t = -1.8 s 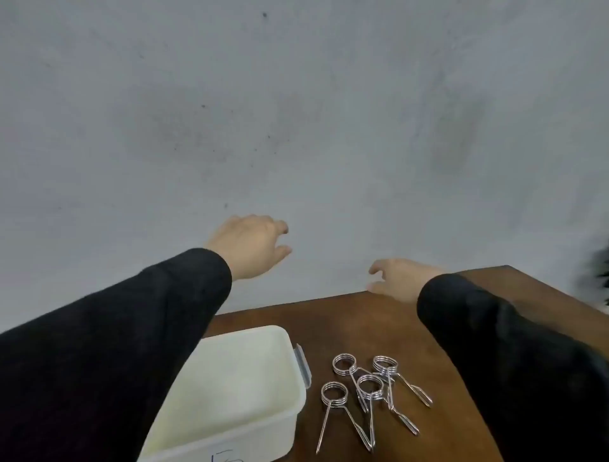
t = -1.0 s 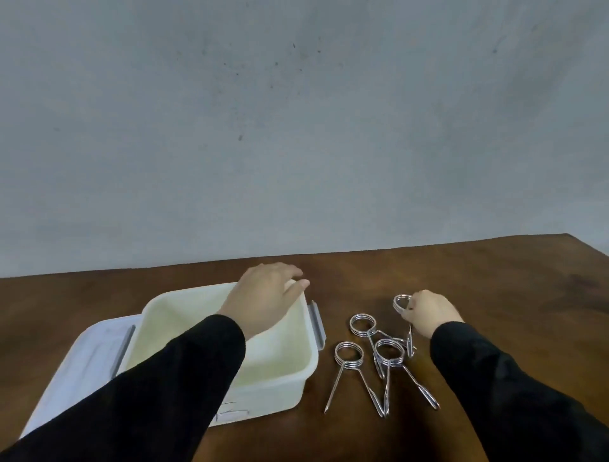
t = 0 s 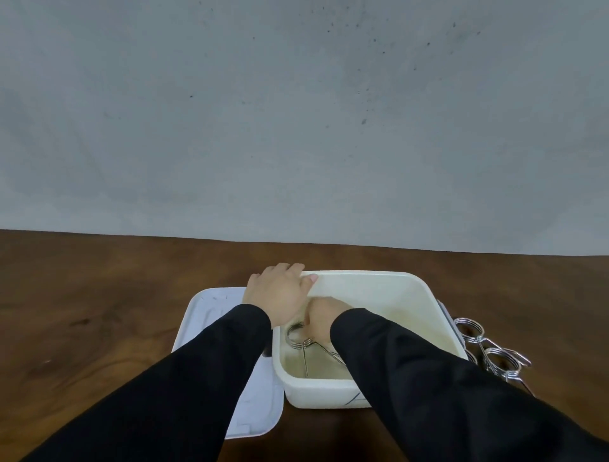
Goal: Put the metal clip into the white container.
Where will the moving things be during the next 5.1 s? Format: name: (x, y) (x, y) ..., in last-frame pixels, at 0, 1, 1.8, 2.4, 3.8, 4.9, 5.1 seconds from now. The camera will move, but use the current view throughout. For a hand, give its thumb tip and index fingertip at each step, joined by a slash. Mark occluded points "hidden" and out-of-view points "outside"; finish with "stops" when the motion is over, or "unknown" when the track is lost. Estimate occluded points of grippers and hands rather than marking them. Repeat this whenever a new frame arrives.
metal spring clip: (478, 340) (469, 336) (352, 321) (300, 335) (310, 339) stops
metal spring clip: (507, 372) (507, 372) (507, 372) (507, 372) (506, 366) (368, 340) (371, 342)
left hand: (309, 274)/(300, 271) (309, 271)/(287, 257) stops
right hand: (299, 331)/(312, 327) (467, 339)/(472, 338) (346, 323)/(358, 318) (292, 344)/(297, 323) (502, 367)/(514, 365) (361, 344)/(373, 334) (371, 278)/(383, 292)

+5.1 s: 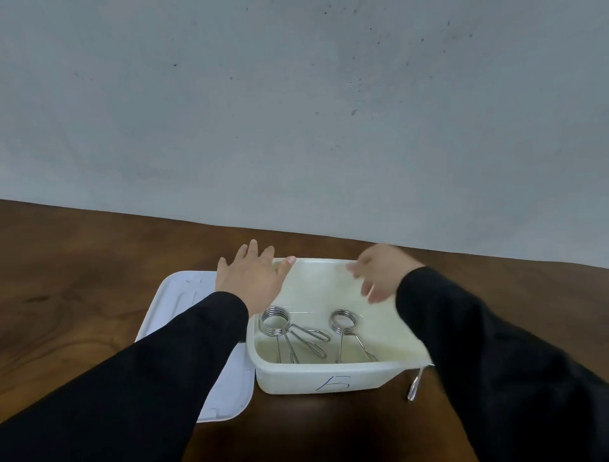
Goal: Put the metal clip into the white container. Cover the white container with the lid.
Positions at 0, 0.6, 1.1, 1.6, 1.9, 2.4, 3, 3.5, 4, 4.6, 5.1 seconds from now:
metal spring clip: (419, 378) (432, 358) (467, 325) (351, 313) (343, 325) (345, 328) (346, 330) (346, 330) (346, 330) hidden hidden
white plastic lid with gray handle: (193, 338) (193, 338) (193, 338) (193, 338) (193, 338) (193, 338) (193, 338) (182, 332) (203, 179) (333, 292) (324, 310)
left hand: (288, 257)/(269, 247) (287, 257)/(267, 247) (287, 256)/(268, 247) (287, 256)/(269, 247) (288, 256)/(270, 247) (286, 254)/(269, 246) (224, 358)/(217, 361) (199, 406)/(201, 402) outside/(36, 188) (272, 272)/(270, 266) (268, 297)/(253, 275)
right hand: (350, 268)/(360, 282) (419, 357)/(432, 356) (457, 322)/(471, 332) (342, 308)/(362, 311) (336, 324)/(350, 319) (332, 322)/(355, 321) (353, 322)/(373, 349) (367, 320)/(367, 337) (444, 252)/(442, 219) (425, 296)/(416, 304) (414, 316)/(411, 295)

